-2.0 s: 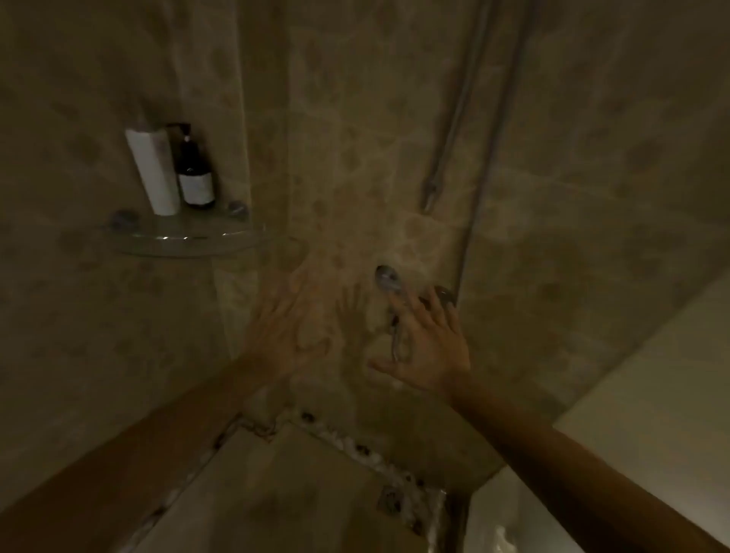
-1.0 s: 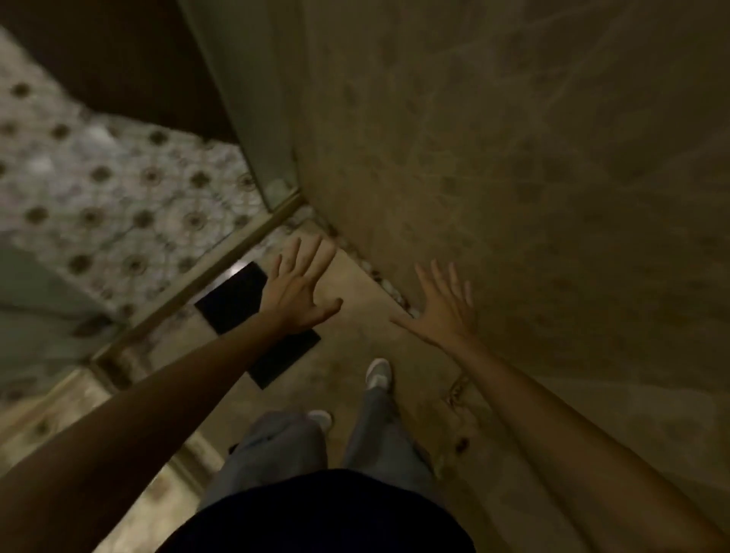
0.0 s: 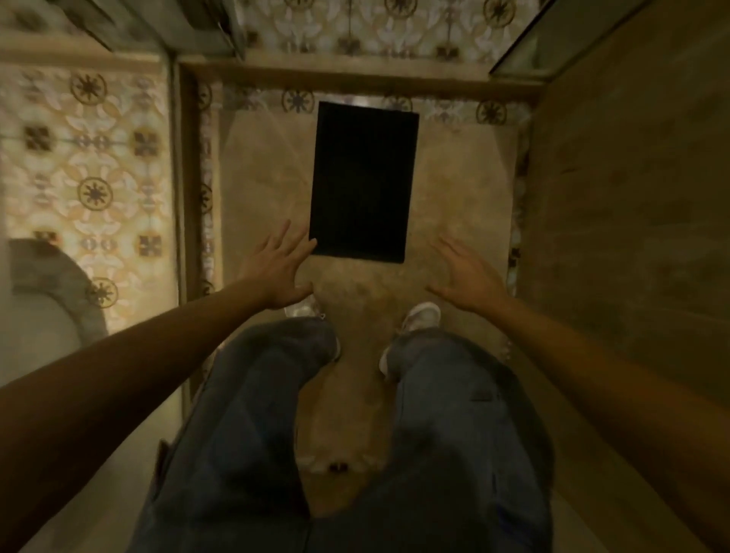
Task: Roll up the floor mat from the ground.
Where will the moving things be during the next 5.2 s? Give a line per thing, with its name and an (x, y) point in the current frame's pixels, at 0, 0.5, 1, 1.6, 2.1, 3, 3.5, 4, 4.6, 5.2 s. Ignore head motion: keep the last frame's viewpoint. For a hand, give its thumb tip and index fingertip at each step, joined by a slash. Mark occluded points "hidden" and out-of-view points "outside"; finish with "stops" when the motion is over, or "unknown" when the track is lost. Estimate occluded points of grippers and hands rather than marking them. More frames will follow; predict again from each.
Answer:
black rubber floor mat: (363, 182) (363, 182) (359, 198) (360, 189) (360, 186) (362, 178) (361, 176) (362, 171) (363, 163) (364, 158)
left hand: (316, 283)/(315, 232) (339, 261)/(359, 236) (329, 257)/(341, 243) (335, 243)/(342, 229) (342, 239)/(343, 227) (350, 217)/(353, 213) (348, 220)/(348, 209) (356, 206)/(346, 200) (356, 189)/(347, 184) (359, 181)/(350, 174)
right hand: (426, 286)/(437, 238) (389, 275)/(379, 251) (387, 256)/(381, 247) (396, 242)/(386, 234) (380, 242)/(385, 232) (386, 216)/(387, 212) (377, 208)/(383, 213) (373, 209)/(383, 204) (380, 190)/(386, 189) (378, 181)/(387, 179)

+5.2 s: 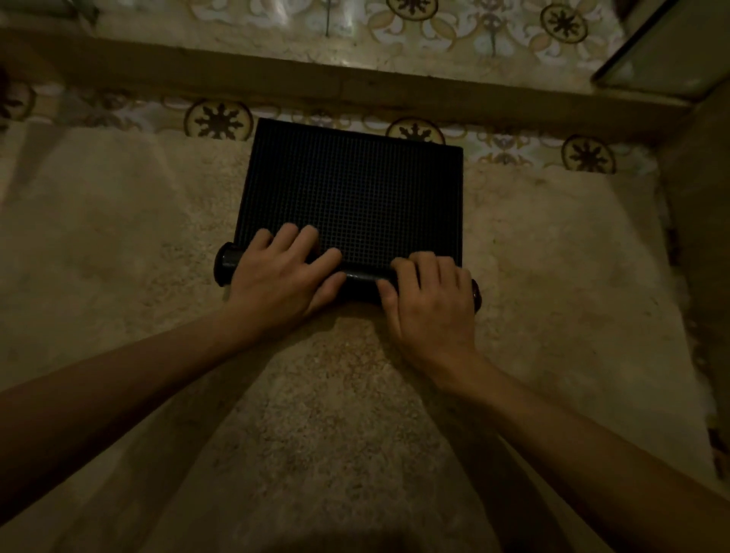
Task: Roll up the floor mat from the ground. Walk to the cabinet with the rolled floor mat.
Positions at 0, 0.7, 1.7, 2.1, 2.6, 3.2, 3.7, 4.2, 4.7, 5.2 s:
black rubber floor mat: (351, 222) (356, 203) (361, 173) (364, 158) (370, 145) (365, 162) (346, 205) hidden hidden hidden
left hand: (340, 271)/(319, 255) (340, 221)/(313, 210) (336, 171)/(311, 161) (342, 121)/(319, 133) (371, 148)/(328, 120) (352, 187)/(331, 133) (331, 240)/(274, 178) unknown
right hand: (389, 270)/(408, 267) (395, 228)/(411, 226) (400, 152)/(409, 167) (402, 131)/(415, 153) (395, 101)/(408, 136) (395, 193)/(416, 141) (425, 256)/(424, 183) unknown

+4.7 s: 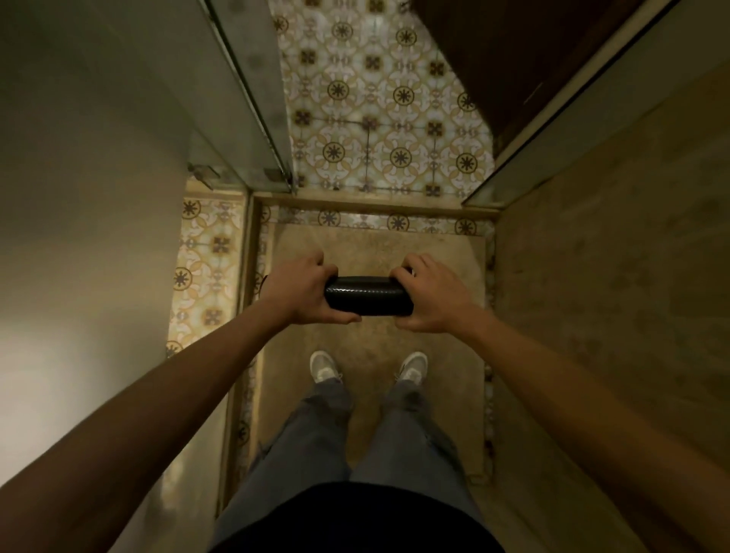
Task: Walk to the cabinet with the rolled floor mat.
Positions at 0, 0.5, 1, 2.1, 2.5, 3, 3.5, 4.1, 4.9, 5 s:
black rubber floor mat: (360, 295) (361, 233) (405, 55) outside outside outside outside outside outside outside
left hand: (358, 320)/(329, 288) (353, 259)/(325, 223) (391, 75)/(373, 53) outside outside outside outside outside outside outside
right hand: (398, 321)/(397, 282) (401, 267)/(406, 224) (442, 82)/(443, 50) outside outside outside outside outside outside outside

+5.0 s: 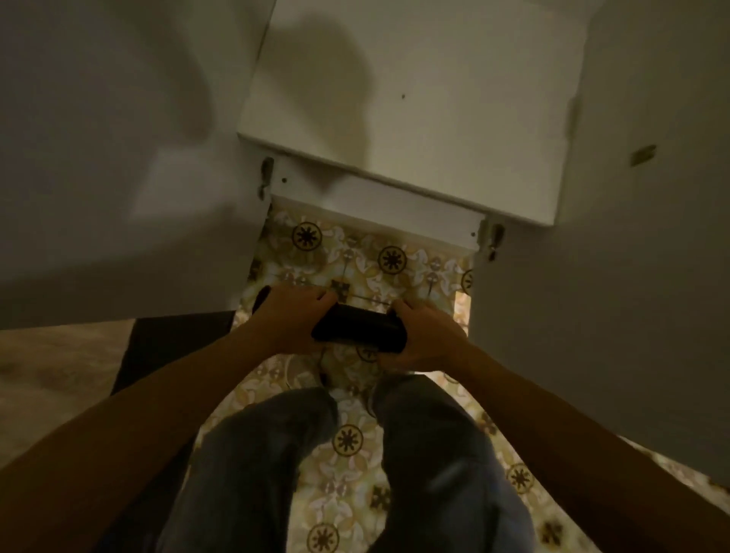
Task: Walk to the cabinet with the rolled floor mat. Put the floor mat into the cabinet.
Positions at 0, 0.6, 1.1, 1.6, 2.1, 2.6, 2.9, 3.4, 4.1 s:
black rubber floor mat: (351, 325) (340, 240) (341, 215) (331, 194) (330, 189) (329, 184) (331, 190) (335, 195) (325, 191)
left hand: (331, 340)/(333, 299) (318, 243)/(330, 220) (326, 219)/(332, 195) (318, 197)/(322, 174) (310, 200)/(317, 167) (305, 193)/(314, 161) (301, 201)/(311, 161) (315, 203)/(322, 164) (332, 258)/(325, 224)
right hand: (378, 359)/(391, 314) (360, 260)/(362, 233) (359, 234)/(361, 206) (350, 213)/(350, 181) (352, 206)/(353, 175) (351, 199)/(353, 168) (362, 209)/(361, 169) (361, 220)/(358, 179) (356, 269)/(366, 223)

